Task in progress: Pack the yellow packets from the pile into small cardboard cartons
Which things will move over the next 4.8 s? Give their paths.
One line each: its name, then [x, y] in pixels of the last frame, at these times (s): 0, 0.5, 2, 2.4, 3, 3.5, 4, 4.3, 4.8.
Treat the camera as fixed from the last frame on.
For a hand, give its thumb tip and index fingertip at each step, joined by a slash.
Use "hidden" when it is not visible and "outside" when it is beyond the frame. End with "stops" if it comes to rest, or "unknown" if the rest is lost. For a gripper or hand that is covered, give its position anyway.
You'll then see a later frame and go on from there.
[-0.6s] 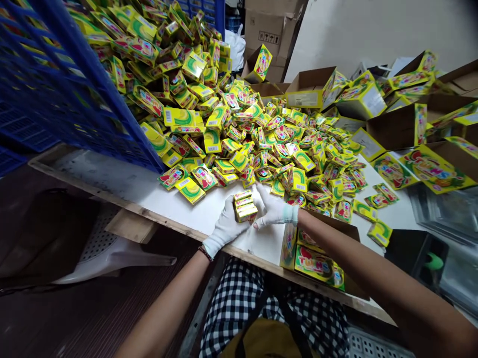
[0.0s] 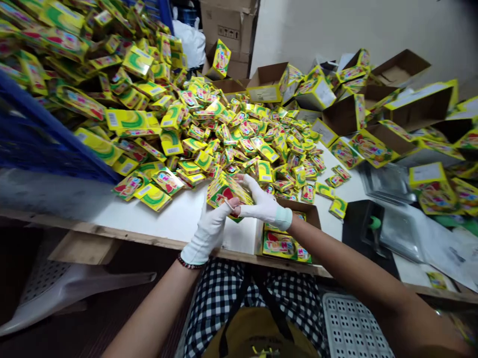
stack of yellow packets: [228, 193] [298, 204] hidden [280, 206] [284, 203] stops
yellow packet: [168, 181] [168, 181] [168, 181] [168, 181] [200, 200] [271, 205] [324, 203] [319, 233] [303, 247]
yellow packet: hidden hidden hidden hidden hidden hidden [264, 214] [259, 214] [250, 201]
right hand: [235, 213]/[239, 175] [306, 207]/[296, 196] unknown

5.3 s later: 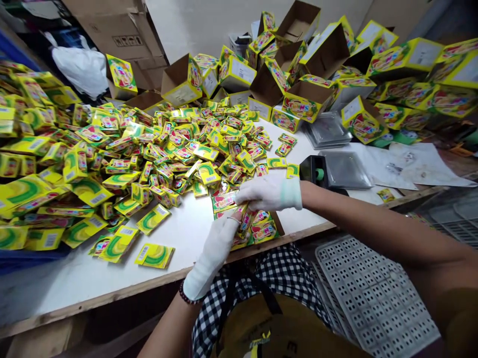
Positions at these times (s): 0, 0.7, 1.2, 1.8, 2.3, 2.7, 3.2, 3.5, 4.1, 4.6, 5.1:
yellow packet: [242, 214] [255, 211] [257, 216] [257, 216] [257, 216] [257, 216] [257, 216] hidden hidden hidden hidden
yellow packet: [155, 256] [161, 259] [198, 211] [240, 196] [255, 196] [252, 200] [248, 202] hidden hidden hidden hidden
yellow packet: [154, 219] [154, 219] [154, 219] [154, 219] [154, 219] [154, 219] [154, 219] [154, 219] [164, 225] [260, 218] [261, 225]
yellow packet: [119, 244] [119, 244] [119, 244] [119, 244] [119, 244] [119, 244] [119, 244] [119, 244] [119, 244] [140, 234] [162, 224]
left hand: [239, 211]/[247, 219] [151, 265]/[161, 250] [198, 214]/[194, 203] [239, 202]/[233, 190] [247, 221]/[235, 201] [246, 221]/[231, 203] [240, 220]/[227, 205] [239, 221]/[227, 204] [169, 225]/[167, 219] [166, 231]/[148, 221] [148, 231]/[164, 222]
right hand: [251, 206]/[238, 203] [260, 211]/[251, 206] [238, 202]/[234, 200] [251, 200]/[244, 193] [263, 193]/[255, 192] [258, 196]/[256, 196] [249, 197]/[250, 199] [249, 202]/[246, 201] [255, 207]/[244, 205] [269, 215]/[268, 212] unknown

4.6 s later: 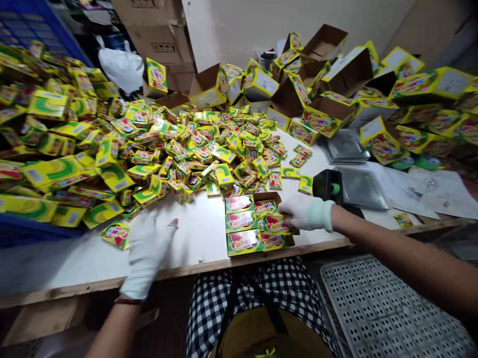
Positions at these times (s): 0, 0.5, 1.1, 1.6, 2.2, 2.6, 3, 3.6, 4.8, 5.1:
yellow packet: [276, 223] [275, 231] [275, 239] [275, 239] [275, 239] [275, 239] [275, 239] [275, 239] hidden hidden
yellow packet: [157, 222] [181, 215] [252, 206] [272, 215] [268, 218] [269, 219] [269, 219] [269, 219] hidden hidden
yellow packet: [116, 235] [116, 235] [116, 235] [116, 235] [135, 229] [249, 203] [264, 198] [262, 203] hidden hidden
yellow packet: hidden hidden hidden hidden hidden hidden [147, 216] [175, 221] [277, 236] [275, 237]
yellow packet: hidden hidden hidden hidden hidden hidden [139, 240] [139, 240] [143, 238] [168, 222]
left hand: [183, 223]/[167, 211] [168, 220]/[182, 214] [239, 208]/[243, 208] [243, 213]/[240, 201] [147, 232]/[133, 230] [242, 227]/[252, 203] [255, 224]/[245, 206] [173, 227]/[172, 211] [153, 241]/[138, 239] [166, 226]/[170, 225]

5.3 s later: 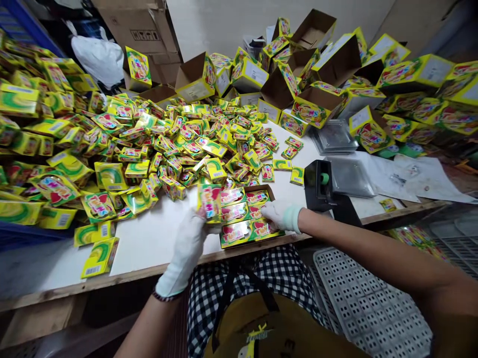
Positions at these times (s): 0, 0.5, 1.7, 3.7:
yellow packet: [210, 202] [243, 202] [259, 210] [258, 210]
yellow packet: [99, 258] [99, 258] [161, 224] [253, 194]
left hand: [204, 209]/[210, 210] [241, 208]/[241, 208] [177, 229]/[161, 213] [214, 171]/[207, 172]
right hand: [272, 231]/[266, 219] [279, 228]/[273, 224] [260, 211]/[256, 206] [258, 198]/[257, 198]

